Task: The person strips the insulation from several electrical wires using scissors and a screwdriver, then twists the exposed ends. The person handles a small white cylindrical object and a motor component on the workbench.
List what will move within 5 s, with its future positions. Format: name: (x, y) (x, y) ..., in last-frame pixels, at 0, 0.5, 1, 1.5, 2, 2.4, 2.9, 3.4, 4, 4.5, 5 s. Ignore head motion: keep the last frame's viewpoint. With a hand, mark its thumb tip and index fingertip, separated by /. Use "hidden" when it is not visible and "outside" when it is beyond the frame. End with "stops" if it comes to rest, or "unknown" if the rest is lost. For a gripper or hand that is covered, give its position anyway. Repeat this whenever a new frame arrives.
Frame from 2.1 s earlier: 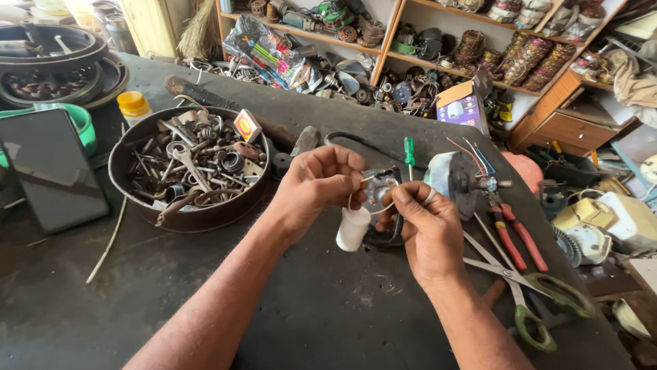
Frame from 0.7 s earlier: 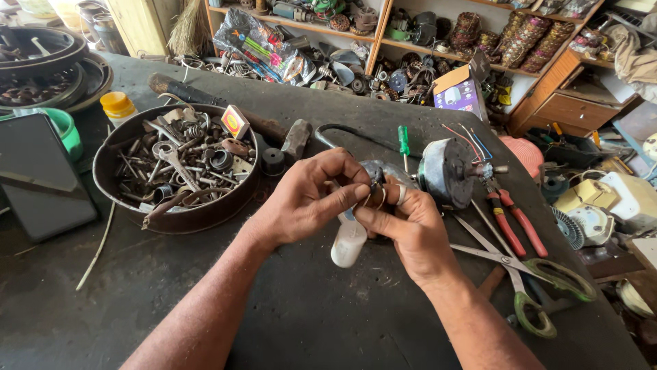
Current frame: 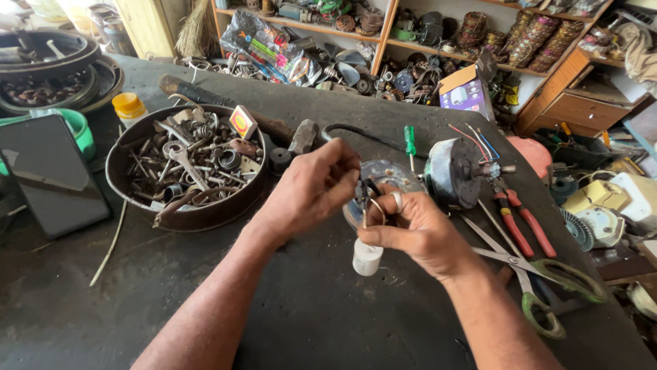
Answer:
white cylindrical capacitor with wire leads: (368, 257) (346, 244) (333, 245) (312, 244) hidden hidden hidden hidden hidden (335, 236) (345, 245)
black sleeved motor cable: (365, 191) (368, 196) (373, 228) (403, 211) (404, 195) (411, 201) (406, 207) (398, 208) (394, 173) (375, 182) hidden
left hand: (354, 178)/(349, 168) (357, 211)/(358, 194) (367, 213)/(370, 168) (381, 199)/(380, 186) (384, 204)/(384, 188) (413, 219)/(411, 202) (401, 221)/(402, 199) (394, 217)/(396, 195) (376, 189)/(376, 178) (371, 189)/(366, 184) (369, 177)/(361, 172)
right hand: (362, 238)/(371, 239) (338, 237)/(361, 216) (382, 198)/(376, 190) (420, 181)/(410, 178) (427, 189)/(418, 188) (427, 195)/(427, 197) (434, 193)/(431, 197) (430, 187)/(428, 185) (389, 205)/(392, 166) (373, 199)/(383, 177) (378, 189)/(368, 192)

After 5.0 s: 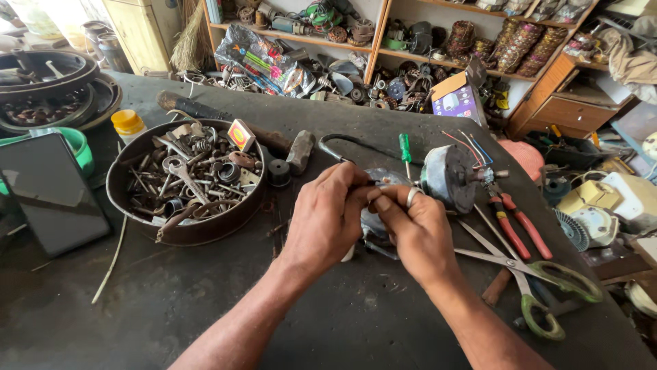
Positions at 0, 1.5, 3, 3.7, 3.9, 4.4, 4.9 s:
white cylindrical capacitor with wire leads: (348, 254) (354, 272) (356, 277) (374, 278) (374, 279) (381, 286) (386, 285)
green-handled scissors: (517, 267) hidden (521, 264) (536, 278) (558, 299) (475, 285) (461, 265)
left hand: (368, 186)/(361, 182) (405, 257)/(405, 247) (410, 247)/(410, 237) (420, 242)/(418, 240) (418, 234)/(418, 233) (421, 236)/(424, 233) (426, 241)/(418, 247)
right hand: (378, 198)/(368, 201) (426, 233)/(421, 221) (551, 298)/(541, 259) (572, 325)/(579, 296) (577, 341)/(586, 321) (439, 347)/(494, 307) (453, 315)/(484, 304)

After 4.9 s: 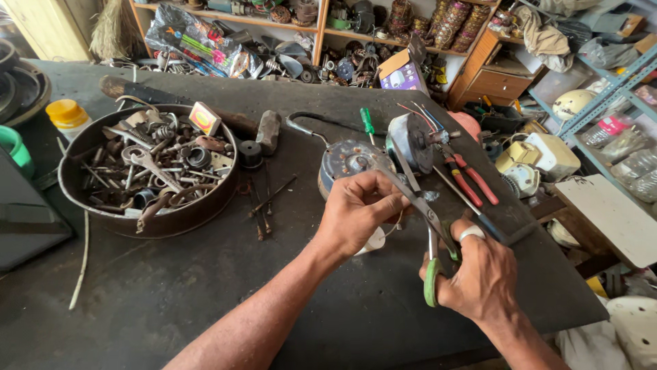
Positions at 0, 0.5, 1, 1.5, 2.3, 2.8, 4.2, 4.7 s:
white cylindrical capacitor with wire leads: (373, 242) (376, 250) (379, 252) (380, 247) (375, 236) (381, 237) (369, 239) (347, 241)
green-handled scissors: (431, 219) (437, 219) (445, 212) (444, 216) (440, 210) (447, 220) (515, 210) (488, 217)
black sleeved motor cable: hidden hidden hidden hidden hidden hidden (395, 181) (369, 174)
left hand: (404, 198)/(398, 204) (411, 203)/(407, 207) (416, 214)/(415, 214) (404, 205)/(410, 203) (397, 201)/(402, 195) (401, 204)/(403, 204) (389, 197)/(387, 188) (356, 176)/(360, 163)
right hand: (430, 261)/(454, 247) (420, 263)/(451, 239) (438, 254)/(454, 223) (437, 260)/(458, 226) (429, 254)/(450, 231) (438, 264)/(458, 246) (492, 239)/(521, 236) (435, 188)/(434, 175)

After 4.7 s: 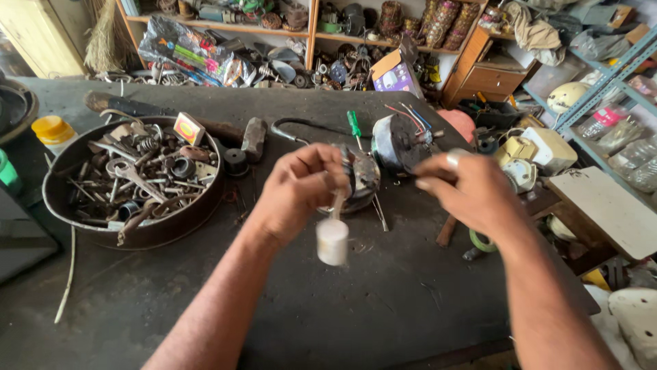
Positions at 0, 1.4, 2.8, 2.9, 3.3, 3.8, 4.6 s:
white cylindrical capacitor with wire leads: (332, 243) (295, 213) (315, 228) (312, 226) (301, 225) (287, 224) (308, 223)
black sleeved motor cable: (351, 175) (339, 175) (338, 165) (337, 170) (322, 198) (321, 203) (349, 173)
left hand: (338, 177)/(342, 164) (316, 167)/(320, 148) (338, 190)/(331, 163) (337, 193)/(331, 162) (308, 149)/(312, 176) (277, 128)/(294, 167) (332, 182)/(332, 175)
right hand: (423, 185)/(421, 172) (365, 222)/(378, 199) (338, 177)/(338, 169) (338, 183)/(337, 178) (312, 222)/(307, 229) (312, 235)/(303, 237) (335, 216)/(338, 189)

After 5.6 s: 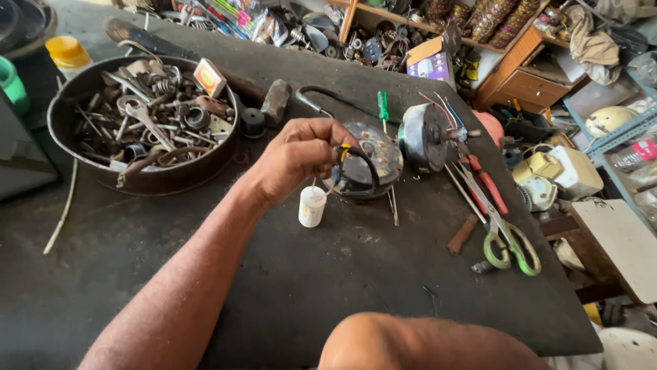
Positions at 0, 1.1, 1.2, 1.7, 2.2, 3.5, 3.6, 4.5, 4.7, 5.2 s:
black sleeved motor cable: (372, 170) (370, 136) (370, 136) (365, 138) (360, 145) (345, 160) (352, 156) (350, 172) (352, 156) (362, 142)
left hand: (328, 156)/(350, 150) (360, 147)/(358, 126) (357, 142)/(356, 124) (350, 145)/(351, 146) (348, 157)/(357, 145) (333, 169)/(328, 164) (337, 167)/(333, 164) (340, 163)/(341, 166) (344, 164)/(351, 144) (345, 142)/(343, 125)
right hand: (289, 210)/(276, 178) (370, 141)/(368, 126) (370, 143)/(371, 125) (370, 140)/(366, 124) (366, 146)/(372, 135) (347, 162)/(353, 160) (346, 158)/(374, 164) (356, 159)/(357, 154) (358, 149)/(366, 141) (361, 147)/(375, 140)

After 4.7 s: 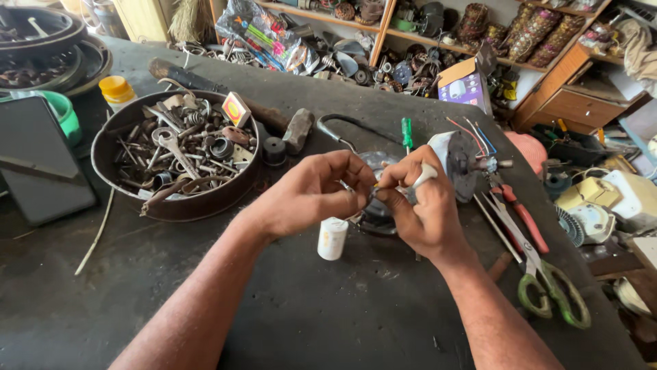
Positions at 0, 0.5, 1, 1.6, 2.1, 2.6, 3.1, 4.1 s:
white cylindrical capacitor with wire leads: (332, 238) hidden hidden hidden hidden (325, 183) (340, 189) hidden
black sleeved motor cable: (373, 195) (383, 181) (373, 180) (364, 181) (360, 175) (382, 200) (385, 211) (387, 195)
left hand: (363, 204)/(372, 182) (365, 181)/(363, 164) (351, 169)/(352, 163) (340, 169)/(343, 158) (316, 148)/(316, 139) (353, 162)/(354, 150) (356, 182)/(370, 166) (366, 176)/(366, 160)
right hand: (379, 188)/(387, 180) (381, 186)/(396, 180) (377, 184)/(382, 172) (371, 195)/(372, 188) (338, 220)/(341, 218) (401, 188)/(414, 164) (397, 182)/(408, 149) (390, 204)/(411, 150)

